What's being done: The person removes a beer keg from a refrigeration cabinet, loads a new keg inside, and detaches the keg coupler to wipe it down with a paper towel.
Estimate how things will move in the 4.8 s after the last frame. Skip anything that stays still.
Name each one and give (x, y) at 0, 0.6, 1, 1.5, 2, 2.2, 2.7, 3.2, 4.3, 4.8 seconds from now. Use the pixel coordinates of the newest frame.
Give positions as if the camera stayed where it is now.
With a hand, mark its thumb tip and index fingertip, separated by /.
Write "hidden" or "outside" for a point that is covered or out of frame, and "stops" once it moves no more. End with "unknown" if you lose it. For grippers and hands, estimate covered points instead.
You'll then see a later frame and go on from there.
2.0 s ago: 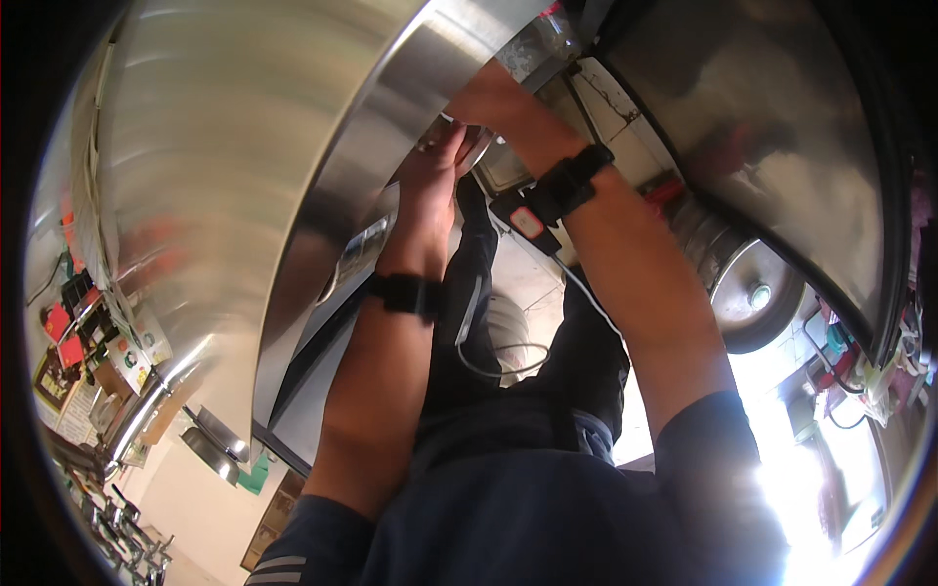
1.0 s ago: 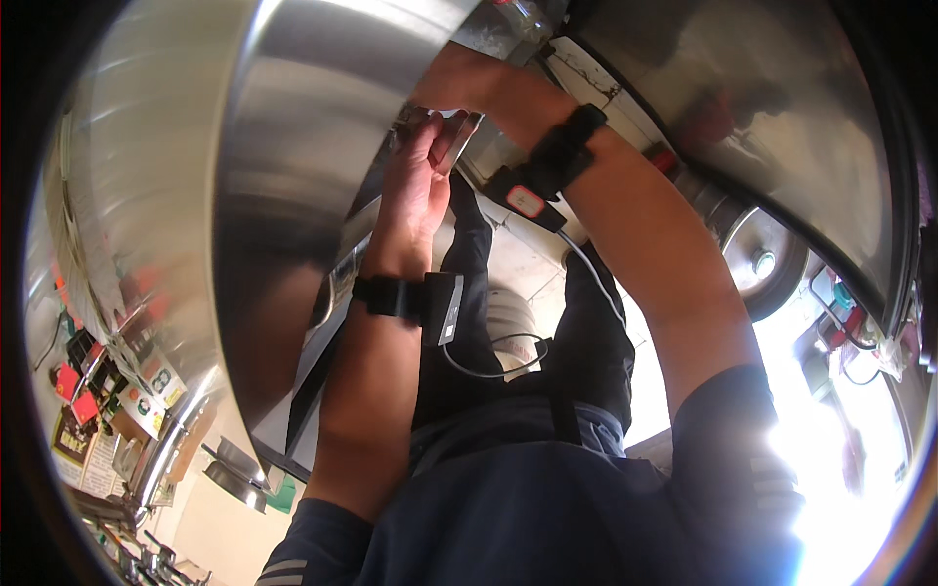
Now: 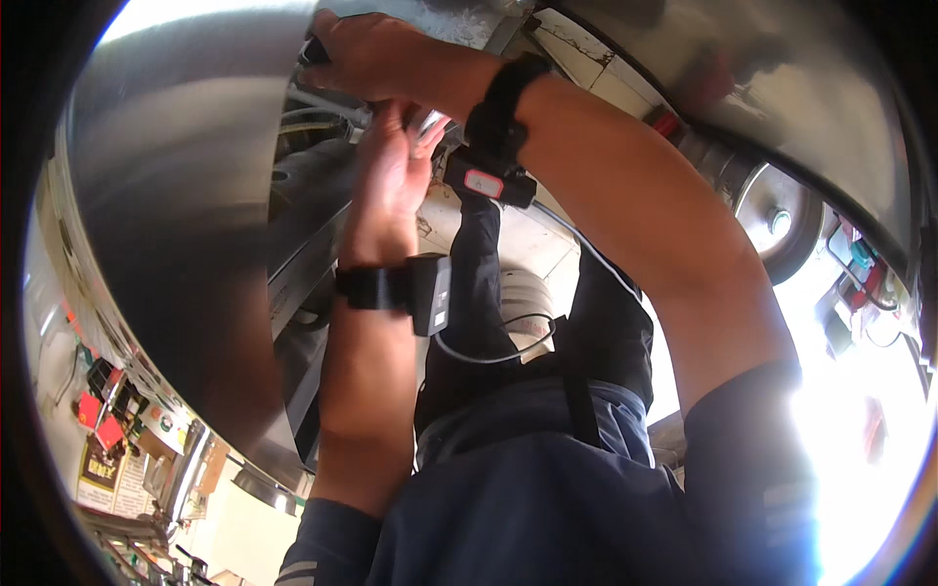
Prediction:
metal keg coupler with black handle: (384, 103) (363, 96) (369, 93) (360, 120) (355, 121) (356, 124) (365, 140) (379, 135) (390, 100) (396, 99)
left hand: (397, 83)/(417, 81) (359, 77)/(407, 65) (367, 80)/(416, 68) (361, 103)/(412, 92) (353, 99)/(406, 89) (355, 103)/(408, 93) (371, 124)/(425, 113) (389, 125)/(422, 118) (344, 63)/(366, 64) (357, 64)/(380, 68)
right hand: (314, 73)/(335, 28) (548, 121)/(548, 112) (584, 192)/(582, 182) (636, 235)/(633, 229) (646, 242)/(642, 235) (644, 242)/(639, 235) (644, 247)/(640, 242) (592, 207)/(591, 181) (418, 132)/(457, 75) (412, 143)/(459, 84)

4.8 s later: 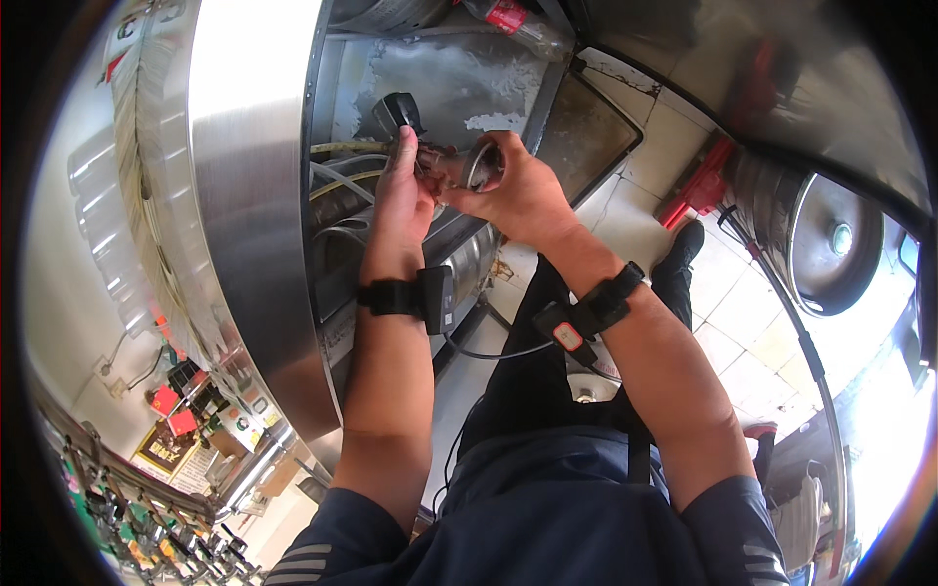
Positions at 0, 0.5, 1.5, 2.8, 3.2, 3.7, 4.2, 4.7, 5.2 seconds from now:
metal keg coupler with black handle: (444, 158) (446, 161) (430, 172) (417, 170) (412, 155) (498, 160) (472, 178) (444, 198) (415, 221)
left hand: (408, 129)/(430, 131) (417, 137)/(432, 135) (444, 154)/(447, 159) (413, 155)/(429, 149) (416, 140)/(429, 140) (459, 158)/(477, 164) (451, 158)/(473, 159) (433, 169)/(458, 163) (395, 225)/(414, 193)
right hand: (456, 198)/(497, 140) (463, 195)/(498, 139) (605, 209)/(624, 183) (677, 270)/(680, 261) (686, 262)/(686, 260) (717, 261)/(716, 248) (789, 276)/(788, 267) (782, 287)/(781, 285) (742, 369)/(743, 365)

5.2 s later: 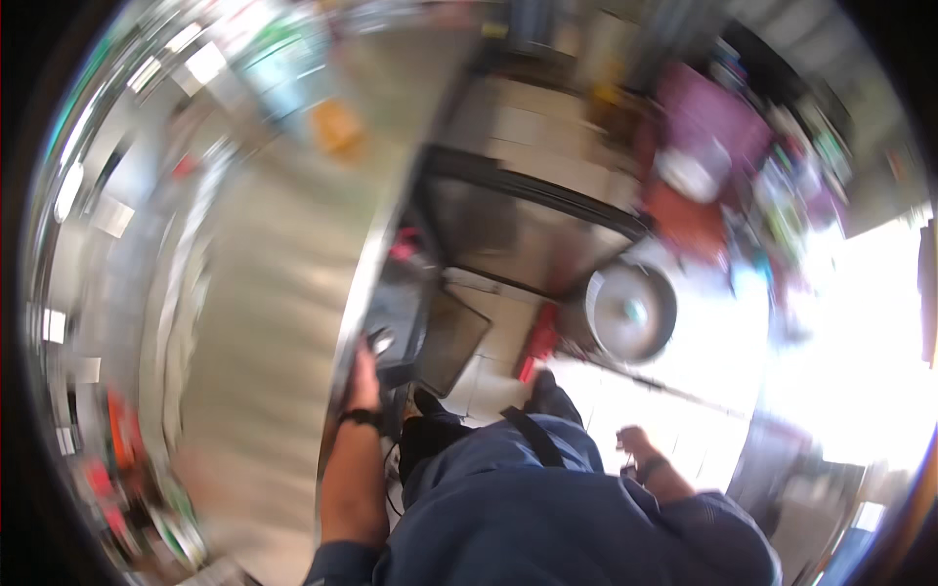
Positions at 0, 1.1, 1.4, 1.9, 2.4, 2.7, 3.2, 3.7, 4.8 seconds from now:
metal keg coupler with black handle: (374, 343) (337, 288) (354, 281) (346, 293) (356, 308) (358, 309) (356, 315) (391, 323) hidden
left hand: (367, 339)/(371, 331) (353, 279)/(362, 290) (359, 277)/(365, 291) (351, 281)/(360, 294) (361, 298)/(357, 304) (359, 306)/(358, 305) (354, 304)/(356, 307) (377, 319)/(372, 309) (389, 311)/(389, 308)
right hand: (621, 440)/(622, 438) (548, 530)/(549, 529) (524, 536)/(526, 537) (564, 548)/(565, 549) (579, 547)/(579, 547) (587, 541)/(585, 540) (621, 511)/(616, 512) (597, 514)/(595, 513) (640, 377)/(644, 377)

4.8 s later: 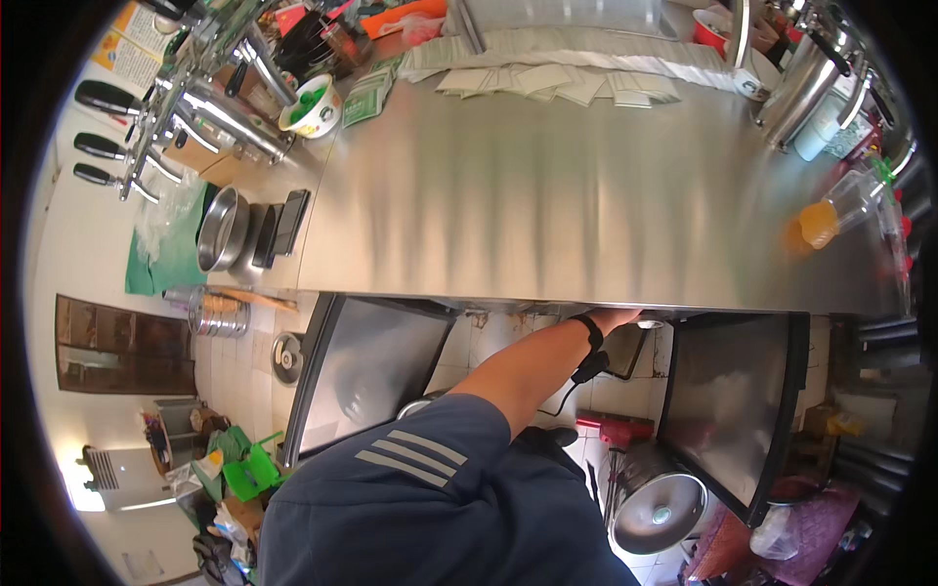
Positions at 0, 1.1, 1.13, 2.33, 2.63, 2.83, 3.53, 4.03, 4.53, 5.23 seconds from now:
metal keg coupler with black handle: hidden (623, 289) (629, 298) (631, 282) (631, 273) (638, 276) (657, 294) stops
left hand: (645, 294)/(644, 291) (640, 289)/(634, 286) (641, 292)/(636, 291) (644, 267)/(635, 278) (644, 271)/(643, 281) (645, 279)/(642, 287) (640, 302)/(629, 293) (641, 299)/(633, 291) (639, 307)/(637, 295) (631, 296)/(635, 290)
right hand: (609, 533)/(608, 535) (503, 577)/(499, 579) (493, 582)/outside (468, 531)/(465, 527) (571, 484)/(577, 483) (640, 376)/(667, 368) (659, 307)/(668, 311) stops

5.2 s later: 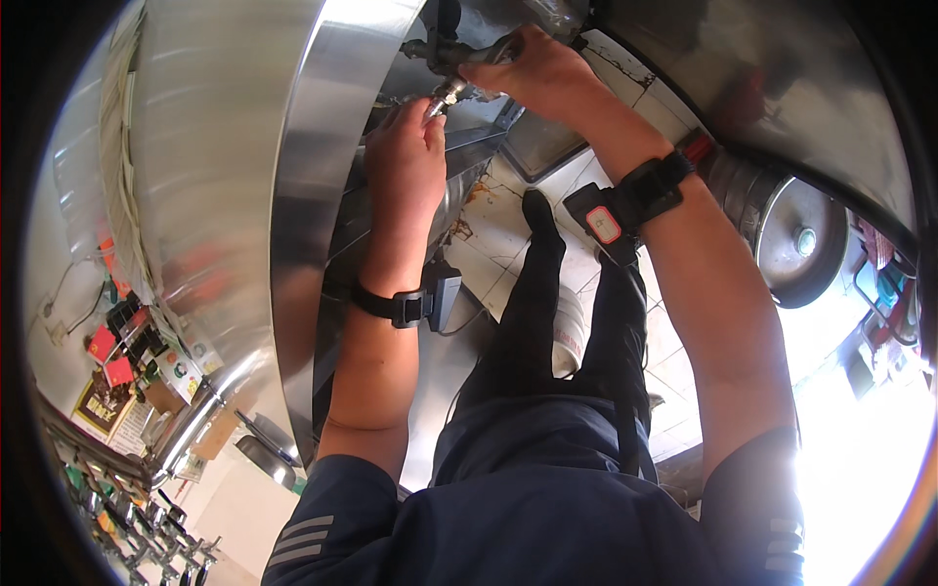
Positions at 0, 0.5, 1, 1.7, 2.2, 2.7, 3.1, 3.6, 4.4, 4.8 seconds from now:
metal keg coupler with black handle: (460, 60) (463, 54) (375, 119) (427, 115) (435, 90) (458, 77) (457, 75) (462, 77) stops
left hand: (441, 112)/(435, 101) (439, 98)/(438, 86) (385, 138)/(404, 137) (424, 110)/(425, 105) (414, 92)/(439, 107) (451, 82)/(455, 99) (456, 85)/(457, 100) (453, 54)/(461, 74) (468, 56)/(476, 75) (463, 54)/(470, 71)
right hand: (470, 76)/(527, 41) (468, 78)/(535, 35) (552, 161)/(587, 96) (557, 222)/(565, 204) (538, 147)/(536, 123) (487, 116)/(492, 94) (483, 85)/(479, 84) (479, 97)/(477, 87) (491, 91)/(486, 82) (486, 83)/(481, 81)

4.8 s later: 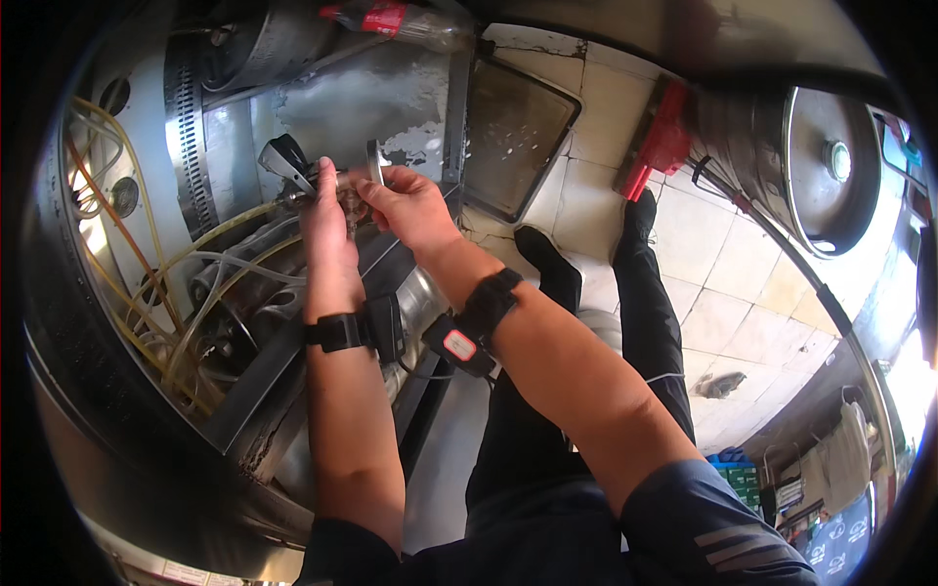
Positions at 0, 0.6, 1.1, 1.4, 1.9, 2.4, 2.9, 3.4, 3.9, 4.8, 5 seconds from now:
metal keg coupler with black handle: (340, 180) (350, 180) (352, 178) (330, 189) (329, 196) (337, 186) (319, 199) (333, 191) (315, 203) stops
white paper towel: hidden hidden hidden (811, 396) (811, 396) (811, 396) (680, 325) (593, 251) (345, 196) (387, 202) (358, 186)
left hand: (327, 158)/(349, 168) (347, 161)/(358, 172) (348, 159)/(358, 169) (328, 173)/(339, 179) (327, 172)/(339, 179) (329, 160)/(352, 177) (309, 170)/(331, 186) (320, 162)/(344, 178) (306, 176)/(328, 187) stops
right hand: (359, 181)/(358, 178) (373, 185)/(369, 178) (396, 188)/(403, 166) (454, 178)/(453, 181) (514, 191)/(526, 163) (658, 272)/(622, 256) (760, 386)/(712, 389) (597, 256)/(589, 234) (367, 214)/(359, 189) (412, 196)/(425, 197) (368, 183)/(374, 164)

